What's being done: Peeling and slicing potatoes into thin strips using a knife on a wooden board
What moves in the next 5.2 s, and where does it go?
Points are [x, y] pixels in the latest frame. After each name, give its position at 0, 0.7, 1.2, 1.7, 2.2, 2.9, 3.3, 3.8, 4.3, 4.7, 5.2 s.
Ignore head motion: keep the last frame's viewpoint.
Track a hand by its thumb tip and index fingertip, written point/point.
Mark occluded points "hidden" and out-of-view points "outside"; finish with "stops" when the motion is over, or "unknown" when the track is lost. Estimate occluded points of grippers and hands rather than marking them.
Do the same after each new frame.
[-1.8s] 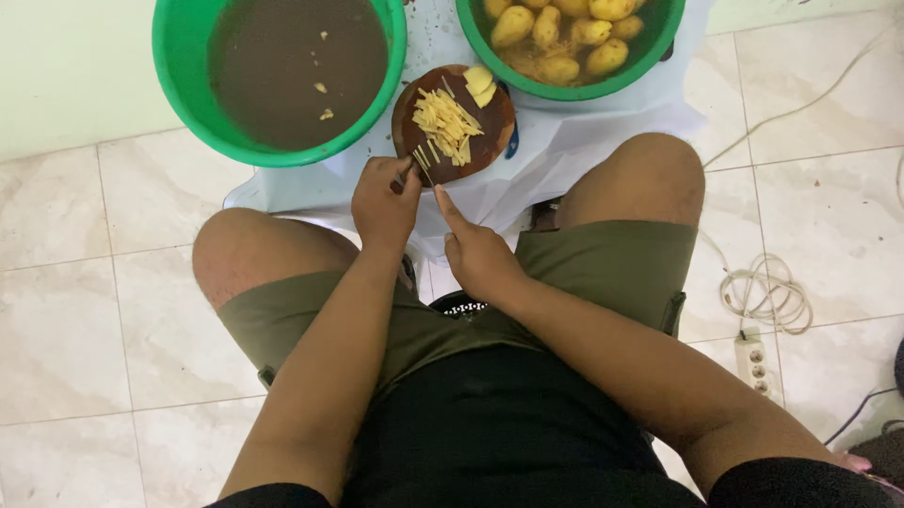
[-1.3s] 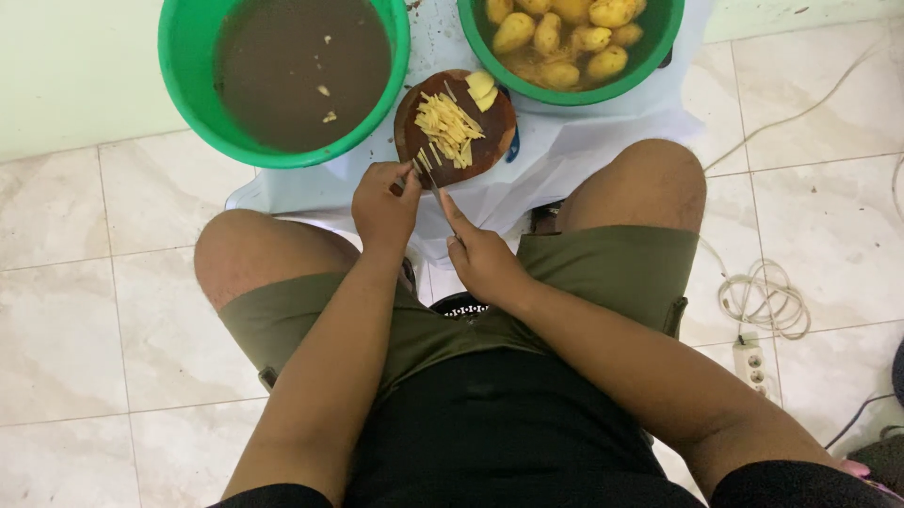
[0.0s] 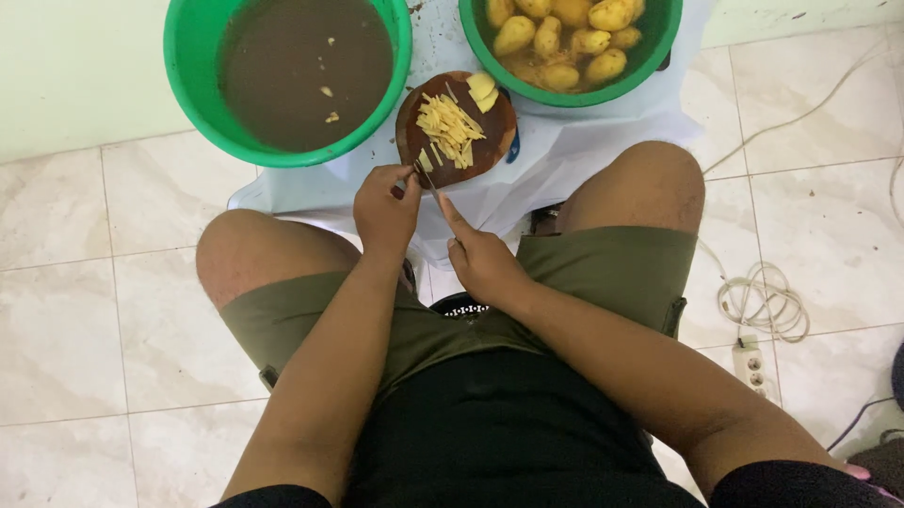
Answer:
kitchen knife: [435, 195] [432, 193] [453, 178] [462, 170] [464, 174] [471, 193] [480, 190] [493, 182] [493, 183] [493, 183] [453, 204]
thin potato slice: [480, 86] [480, 86] [480, 86] [480, 86] [480, 86] [480, 86] [480, 86] [480, 86] [452, 111] [428, 131] [399, 157]
pile of potato strips: [449, 128] [449, 128] [449, 128] [449, 128] [440, 139] [429, 136] [414, 134] [406, 130] stops
left hand: [409, 176]/[409, 173] [412, 177]/[412, 175] [421, 185]/[423, 165] [419, 192]/[416, 173] [431, 186]/[418, 160] [444, 194]/[456, 166] [434, 167]/[435, 140] [472, 53]/[471, 51] [488, 113]/[467, 103] [487, 117]/[477, 97] [404, 159]/[400, 165]
right hand: [458, 242]/[443, 194] [459, 245]/[440, 198] [472, 230]/[457, 178] [481, 223]/[467, 179] [483, 223]/[470, 181] [490, 233]/[475, 205] [508, 248]/[493, 205] [512, 230]/[504, 189] [512, 230]/[502, 190] [513, 231]/[503, 193] [481, 235]/[461, 201]

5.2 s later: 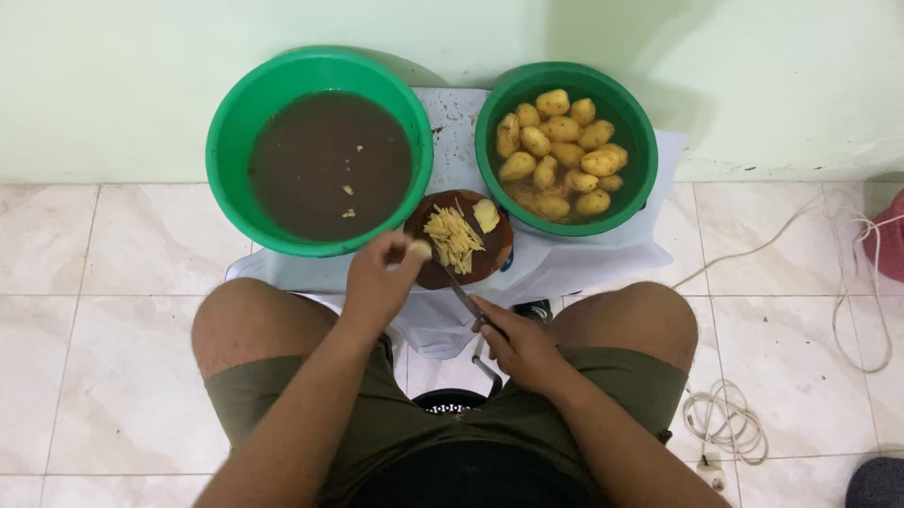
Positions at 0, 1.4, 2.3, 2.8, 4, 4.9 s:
kitchen knife: [463, 296] [473, 281] [478, 278] [486, 275] [461, 276] [457, 274]
left hand: [424, 251]/[417, 253] [421, 262]/[421, 255] [426, 258]/[428, 249] [422, 263]/[436, 256] [422, 257]/[421, 246] [425, 261]/[425, 252]
right hand: [487, 329]/[472, 295] [490, 311]/[480, 277] [490, 303]/[483, 265] [502, 301]/[493, 265] [479, 325]/[464, 282] [476, 322]/[459, 280]

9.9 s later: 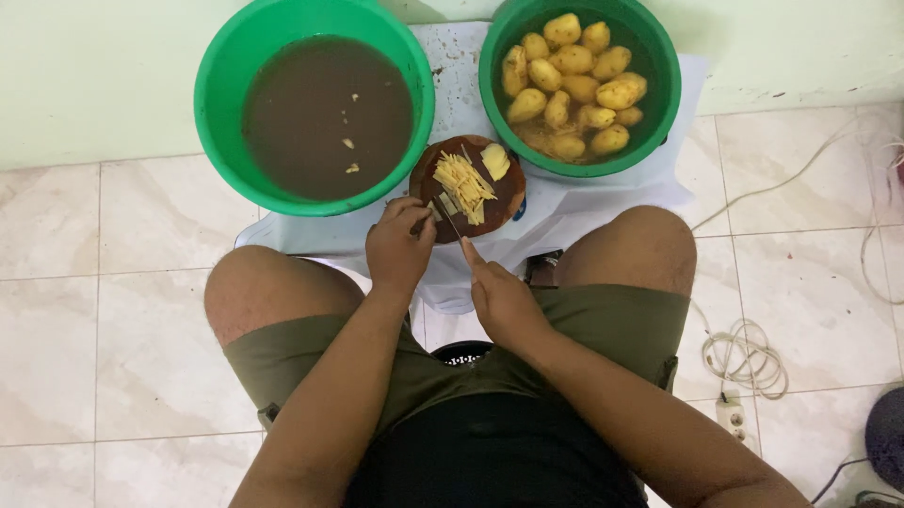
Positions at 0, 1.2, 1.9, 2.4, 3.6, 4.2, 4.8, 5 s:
thin potato slice: [434, 212] [433, 209] [431, 209] [432, 209] [429, 208] [433, 209] [446, 197] [448, 197]

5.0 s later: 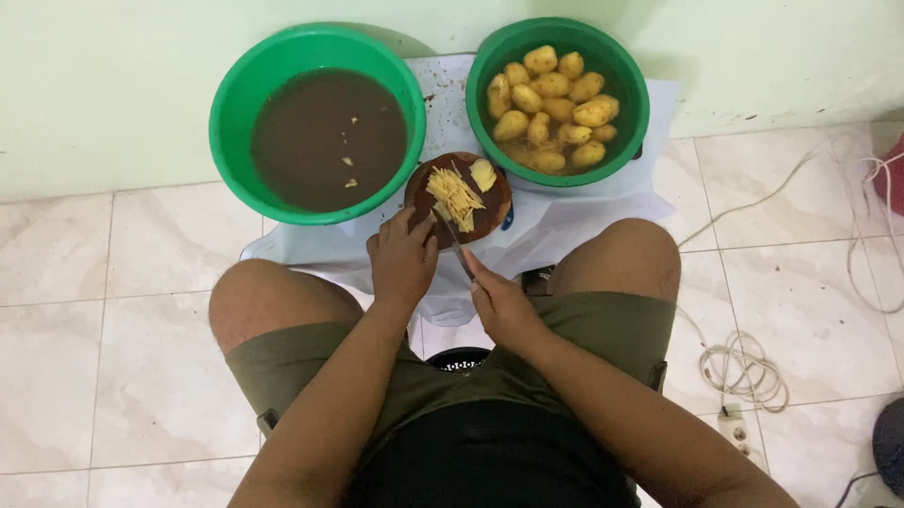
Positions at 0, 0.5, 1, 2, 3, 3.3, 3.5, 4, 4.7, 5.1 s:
kitchen knife: [458, 248] [510, 241] [538, 239] [535, 241] [461, 259] [469, 257] [465, 258] [464, 260] [458, 253] [458, 253]
thin potato slice: [483, 174] [483, 174] [488, 183] [494, 187] [411, 233] [422, 231] [426, 231] stops
left hand: [432, 235]/[431, 218] [471, 206]/[473, 192] [484, 176]/[472, 168] [490, 190]/[488, 182] [406, 239]/[402, 234] [419, 241]/[418, 228] [420, 234]/[422, 228] [426, 234]/[425, 229] [430, 234]/[417, 225] [422, 236]/[419, 245]
right hand: [477, 285]/[464, 248] [526, 271]/[518, 232] [548, 267]/[545, 230] [544, 268]/[542, 231] [483, 283]/[465, 251] [485, 282]/[470, 245] [484, 288]/[471, 255] [480, 293]/[467, 254] stops

